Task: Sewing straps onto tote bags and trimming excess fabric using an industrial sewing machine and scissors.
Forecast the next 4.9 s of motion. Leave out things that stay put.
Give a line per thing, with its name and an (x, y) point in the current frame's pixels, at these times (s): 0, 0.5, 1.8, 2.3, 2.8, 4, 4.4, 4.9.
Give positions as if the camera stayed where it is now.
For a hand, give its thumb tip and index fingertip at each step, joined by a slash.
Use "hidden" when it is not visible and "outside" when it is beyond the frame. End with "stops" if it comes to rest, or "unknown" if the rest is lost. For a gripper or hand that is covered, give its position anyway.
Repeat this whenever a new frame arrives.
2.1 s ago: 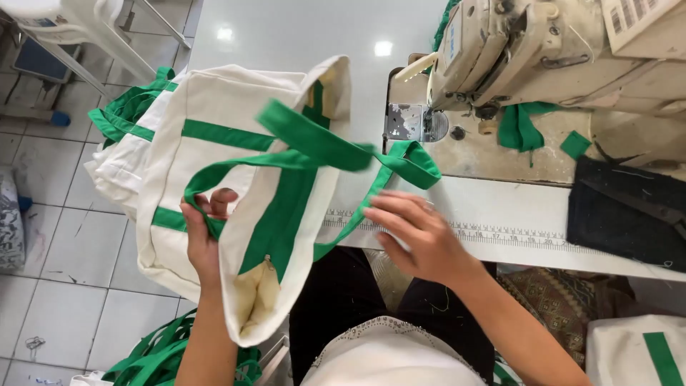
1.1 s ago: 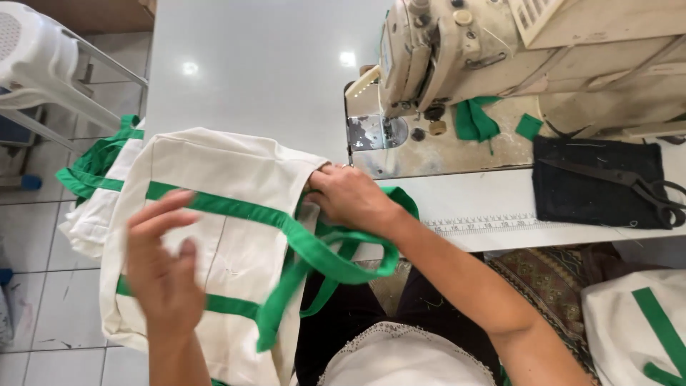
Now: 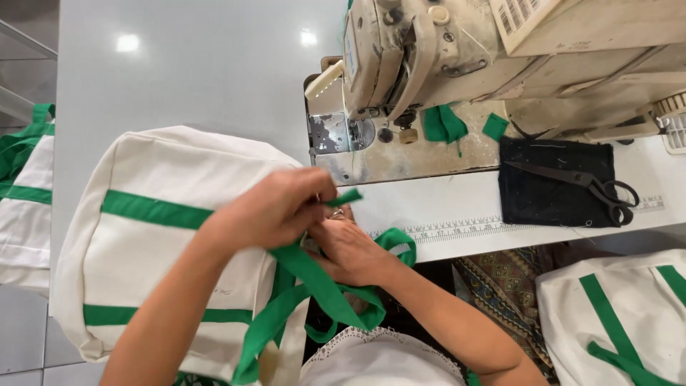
white tote bag with green straps: (188, 257) (165, 245) hidden hidden (228, 217) (184, 192) (162, 218) (154, 220)
small green fabric square: (494, 127) (494, 127) hidden hidden hidden (482, 122) (479, 125) (341, 178)
left hand: (325, 211)/(322, 204) (320, 188)/(305, 179) unknown
right hand: (308, 252)/(312, 242) (355, 147)/(376, 142) unknown

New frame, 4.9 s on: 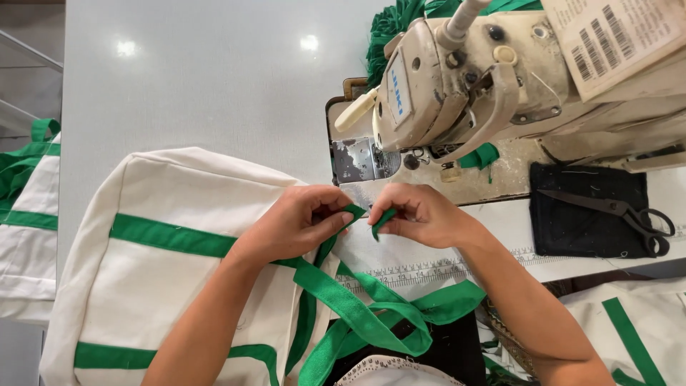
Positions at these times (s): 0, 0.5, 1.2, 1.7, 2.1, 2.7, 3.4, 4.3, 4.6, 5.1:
small green fabric square: (382, 222) (372, 214) (369, 213) (365, 212) (368, 207) (358, 209) (357, 212) (351, 214) stops
left hand: (347, 217)/(344, 221) (354, 230)/(361, 190) (356, 228)/(355, 229) (355, 226)/(351, 227) (355, 225)/(352, 224) (357, 222)/(350, 223) (355, 220)/(352, 228) (346, 215)/(350, 224) stops
right hand: (377, 229)/(371, 219) (377, 204)/(365, 195) (373, 209)/(364, 184) (370, 217)/(373, 204) (389, 190)/(369, 214) (371, 200)/(364, 195) (366, 210)/(365, 211) (360, 222)/(351, 221) (369, 233)/(365, 204) (369, 219)/(360, 223)

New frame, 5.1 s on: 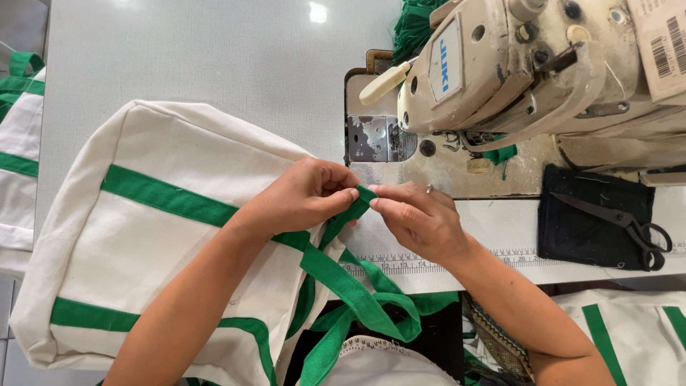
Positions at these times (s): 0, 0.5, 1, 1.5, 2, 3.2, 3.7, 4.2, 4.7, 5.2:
white tote bag with green straps: (171, 247) (170, 252) (173, 248) (173, 244) (192, 240) (184, 236) (187, 236) (221, 198) (231, 187) (234, 185)
small green fabric square: (363, 196) (366, 202) (370, 203) (370, 204) (370, 205) (368, 196) (369, 195) (390, 162) (395, 151) (395, 145)
left hand: (358, 195)/(363, 206) (356, 195)/(363, 202) (361, 190)/(362, 201) (364, 202)/(369, 196) (356, 252)/(366, 213) (354, 258)/(361, 209) (360, 255)/(362, 207) (380, 219)/(382, 176) (392, 200)/(393, 157) (393, 190)/(394, 147)
right hand: (382, 202)/(372, 205) (384, 210)/(373, 213) (382, 209)/(377, 214) (377, 221)/(376, 226) (384, 224)/(377, 221) (384, 225)/(369, 212) (385, 227)/(370, 208) (400, 201)/(392, 177) (410, 192)/(397, 165) (416, 179)/(398, 153)

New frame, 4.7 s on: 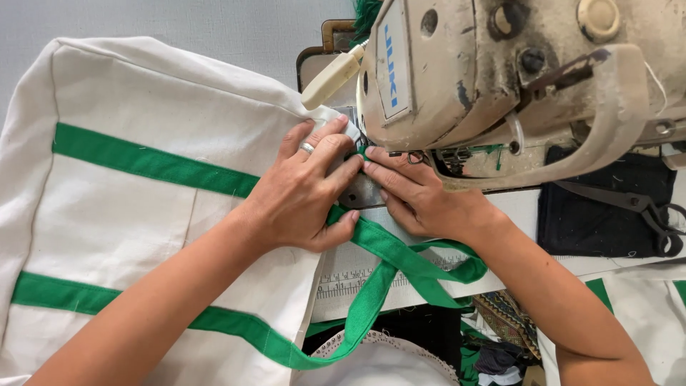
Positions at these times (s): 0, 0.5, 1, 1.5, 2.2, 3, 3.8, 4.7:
left hand: (358, 214)/(358, 161) (360, 201)/(359, 147) (360, 204)/(359, 149) (359, 202)/(362, 153) (362, 205)/(357, 158) (363, 197)/(362, 156) (367, 208)/(362, 156) (360, 211)/(358, 156)
right hand: (386, 194)/(367, 166) (391, 179)/(367, 151) (390, 189)/(366, 157) (389, 195)/(370, 154) (392, 201)/(380, 157) (375, 169)/(371, 155) (394, 171)/(387, 156) (471, 164)/(481, 153)

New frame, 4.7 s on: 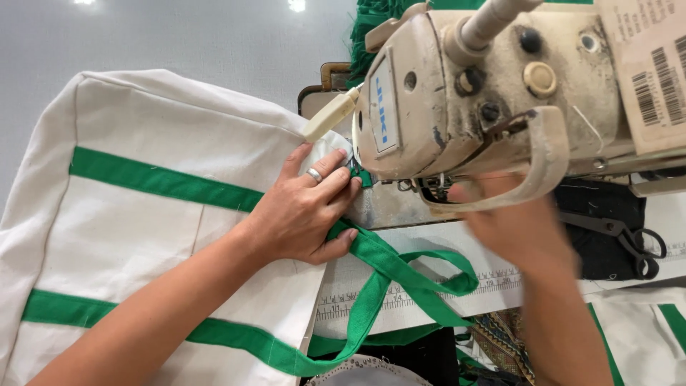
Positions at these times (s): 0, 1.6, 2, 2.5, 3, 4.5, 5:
white tote bag with green straps: (169, 238) (170, 227) (169, 216) (168, 208) (165, 202) (139, 232) (154, 277)
small green fabric square: (363, 177) (361, 179) (358, 172) (354, 161) (350, 150) (342, 144) (318, 142)
left hand: (356, 233)/(354, 182) (353, 230)/(353, 187) (351, 225)/(352, 182) (348, 216)/(352, 174) (345, 209)/(346, 172) (346, 198)/(332, 168) (326, 174)/(312, 165)
right hand: (458, 190)/(468, 180) (399, 207)/(368, 187) (394, 210)/(382, 184) (395, 195)/(404, 187) (454, 221)/(465, 215) (658, 198)/(661, 176) unknown

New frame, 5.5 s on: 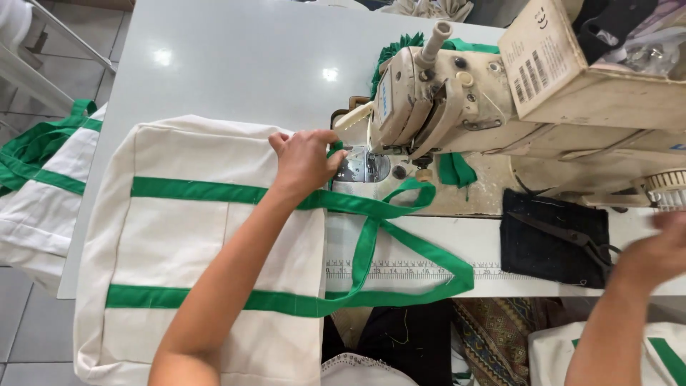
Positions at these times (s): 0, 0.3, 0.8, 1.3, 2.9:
white tote bag with green straps: (204, 247) (210, 244) (204, 246) (208, 246) (158, 320)
small green fabric square: (337, 147) (332, 143) (333, 146) (337, 155) (273, 235)
black scissors: (573, 238) (573, 238) (471, 235) (432, 226) hidden
left hand: (346, 151)/(335, 153) (329, 134)/(332, 135) (323, 132)/(321, 142) (327, 155)/(322, 161) (234, 223)/(214, 220)

